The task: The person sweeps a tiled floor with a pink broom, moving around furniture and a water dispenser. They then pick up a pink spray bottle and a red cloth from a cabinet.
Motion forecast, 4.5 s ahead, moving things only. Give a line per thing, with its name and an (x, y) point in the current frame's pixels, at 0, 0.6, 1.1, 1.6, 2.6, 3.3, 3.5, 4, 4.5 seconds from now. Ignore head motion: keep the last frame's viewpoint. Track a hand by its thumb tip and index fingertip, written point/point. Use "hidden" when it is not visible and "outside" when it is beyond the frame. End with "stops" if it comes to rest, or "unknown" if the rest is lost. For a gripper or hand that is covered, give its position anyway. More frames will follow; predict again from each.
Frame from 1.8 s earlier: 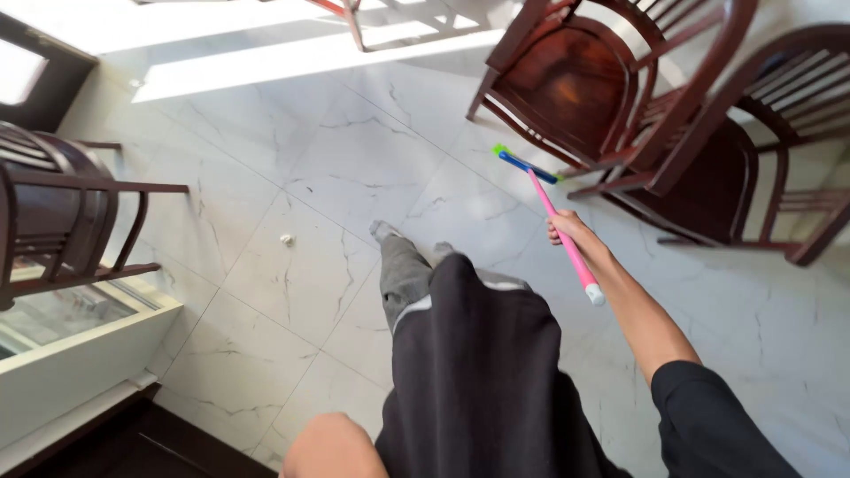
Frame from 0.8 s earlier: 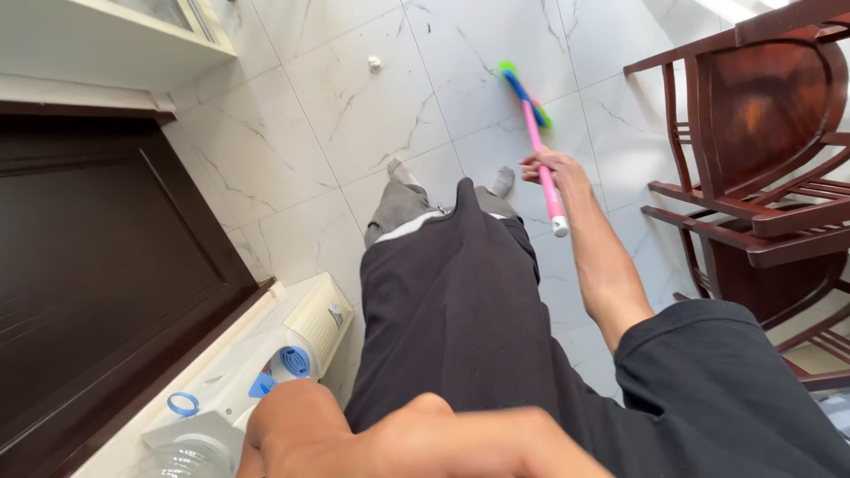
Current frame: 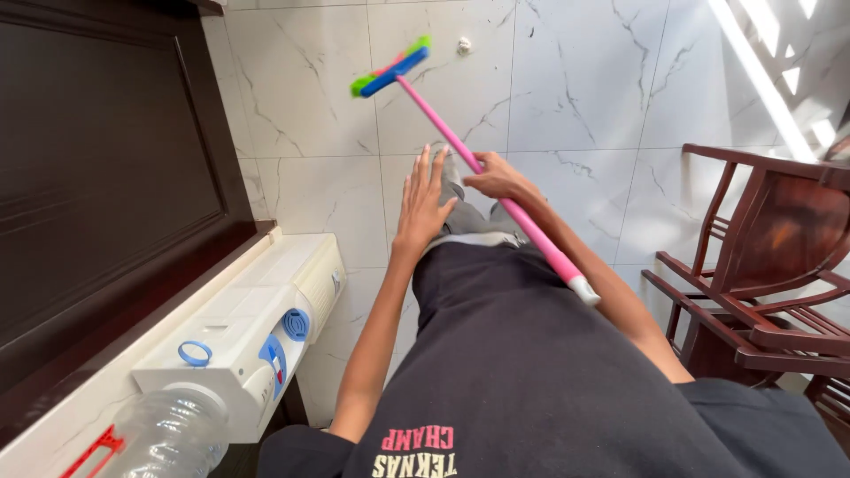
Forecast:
pink broom with green bristles: (440, 125) (447, 89) (579, 37) (607, 52) (462, 205) (392, 185) (339, 221) (212, 255) (259, 174)
left hand: (452, 200)/(441, 149) (494, 132)/(485, 134) (634, 53)/(616, 68) (579, 81)/(576, 88) (484, 200)/(480, 212) (455, 166)/(450, 162) (398, 202)/(398, 209) (268, 222)/(274, 229) (333, 179)/(329, 180)
right hand: (464, 178)/(463, 160) (510, 153)/(505, 140) (849, 4)/(735, 77) (663, 143)/(647, 144) (549, 305)/(555, 284) (425, 258)/(448, 252) (372, 289)/(400, 289) (204, 304)/(224, 301) (210, 295)/(228, 302)

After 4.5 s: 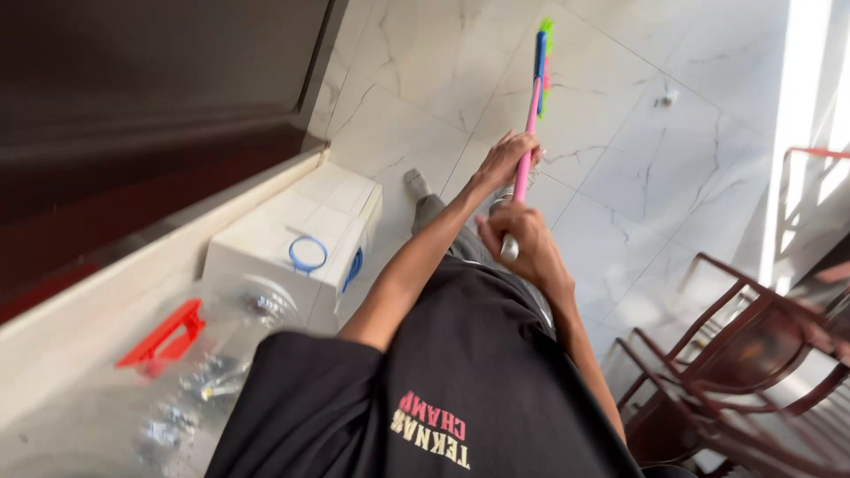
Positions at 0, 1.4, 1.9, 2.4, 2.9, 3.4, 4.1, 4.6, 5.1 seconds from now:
pink broom with green bristles: (533, 119) (704, 133) (704, 187) (704, 243) (835, 302) (849, 219) outside outside (827, 8)
left hand: (539, 155)/(531, 154) (663, 114)/(661, 130) unknown
right hand: (480, 223)/(496, 239) (699, 124)/(708, 120) unknown

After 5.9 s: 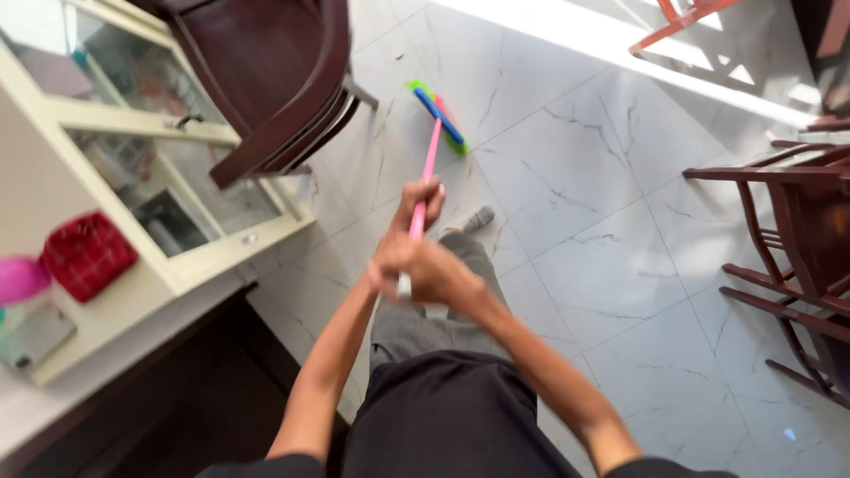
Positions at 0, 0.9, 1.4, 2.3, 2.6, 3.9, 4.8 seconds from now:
pink broom with green bristles: (430, 162) (500, 93) (569, 129) (795, 66) (680, 29) outside outside
left hand: (435, 217)/(429, 212) (501, 169)/(493, 164) (569, 210)/(561, 200) (777, 145)/(769, 134) (686, 114)/(678, 109) outside outside
right hand: (375, 290)/(390, 291) (534, 141)/(528, 172) (578, 178)/(581, 204) outside (791, 96)/(783, 114) outside outside

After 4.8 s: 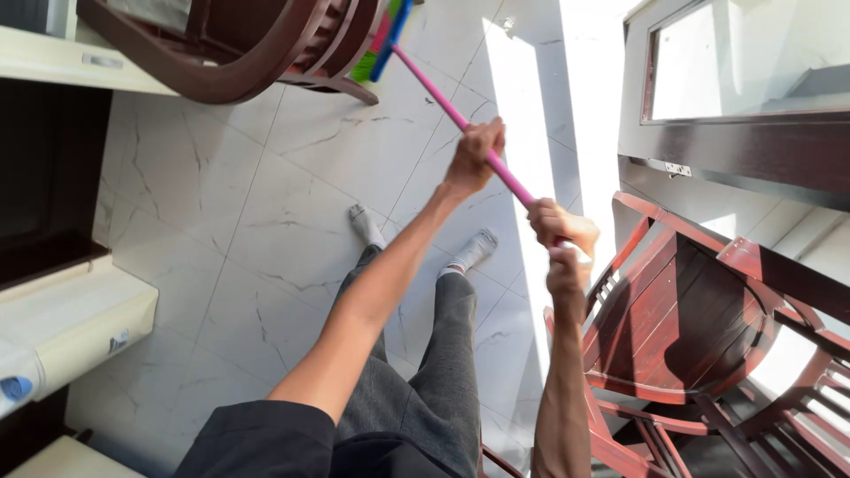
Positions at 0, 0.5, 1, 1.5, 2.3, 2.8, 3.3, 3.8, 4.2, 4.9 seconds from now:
pink broom with green bristles: (452, 113) (513, 201) (200, 232) (281, 178) (344, 281) (509, 123) outside outside outside outside
left hand: (505, 138)/(499, 145) (604, 279)/(578, 282) (292, 240)/(283, 254) (359, 191)/(352, 207) (380, 329)/(371, 324) (497, 193)/(494, 187) outside/(455, 9) outside outside (506, 175)/(520, 150)
right hand: (557, 258)/(559, 248) (728, 403)/(735, 405) (192, 398)/(239, 372) (204, 350)/(253, 330) outside (407, 334)/(443, 316) (328, 196)/(374, 135) outside outside/(598, 30) (288, 404)/(389, 380)

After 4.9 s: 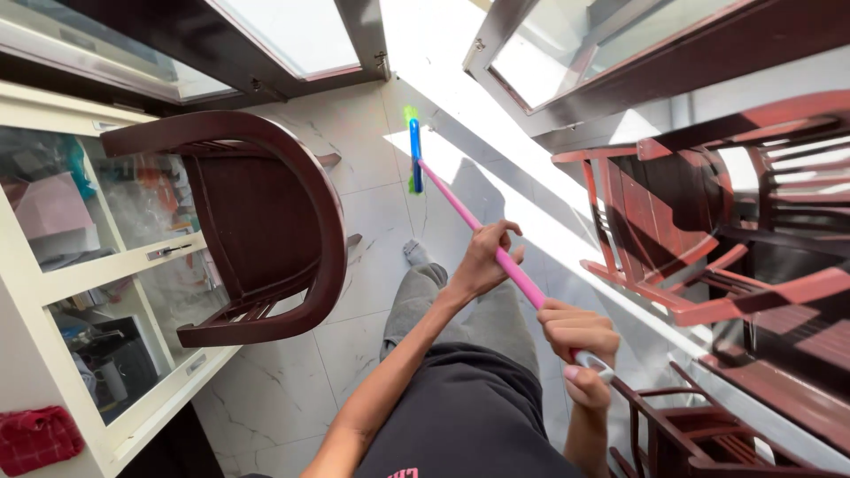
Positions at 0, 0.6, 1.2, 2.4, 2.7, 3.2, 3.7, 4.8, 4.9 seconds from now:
pink broom with green bristles: (464, 212) (565, 406) (501, 275) (526, 291) (551, 304) (481, 156) (430, 83) (523, 318) (523, 357)
left hand: (520, 248)/(516, 234) (581, 471)/(558, 449) (497, 318)/(489, 310) (516, 352)/(517, 347) (551, 359)/(551, 349) (479, 221)/(478, 217) (393, 140)/(386, 127) (483, 363)/(488, 360) (485, 392)/(495, 390)
right hand: (569, 374)/(578, 353) outside (490, 343)/(498, 354) (557, 443)/(543, 446) (605, 421)/(580, 432) (520, 259)/(503, 262) (383, 133)/(378, 146) (483, 435)/(485, 433) (483, 463)/(492, 457)

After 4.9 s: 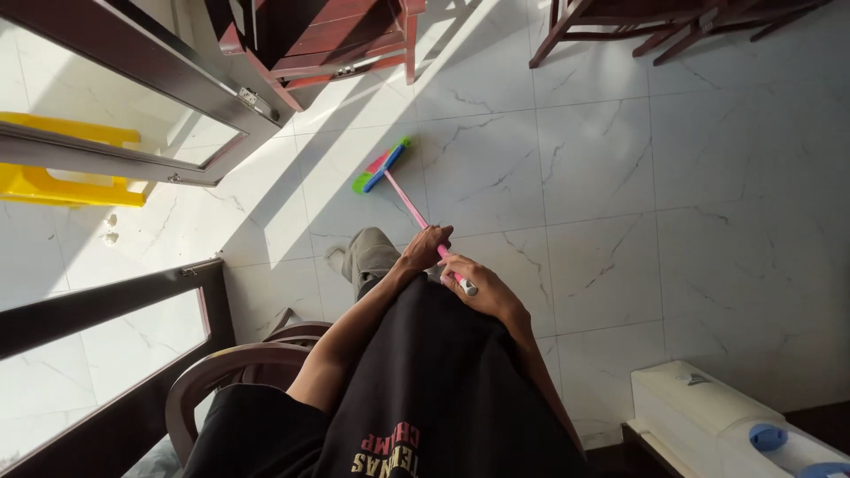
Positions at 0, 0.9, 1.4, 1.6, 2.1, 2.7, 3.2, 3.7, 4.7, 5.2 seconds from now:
pink broom with green bristles: (409, 206) (562, 120) outside outside outside outside outside outside hidden hidden
left hand: (446, 242)/(445, 233) (589, 131)/(583, 125) (774, 34)/(761, 26) outside outside outside outside (613, 142)/(595, 145) outside outside
right hand: (444, 282)/(445, 270) (661, 106)/(649, 106) outside outside outside outside (650, 59)/(641, 67) outside outside outside

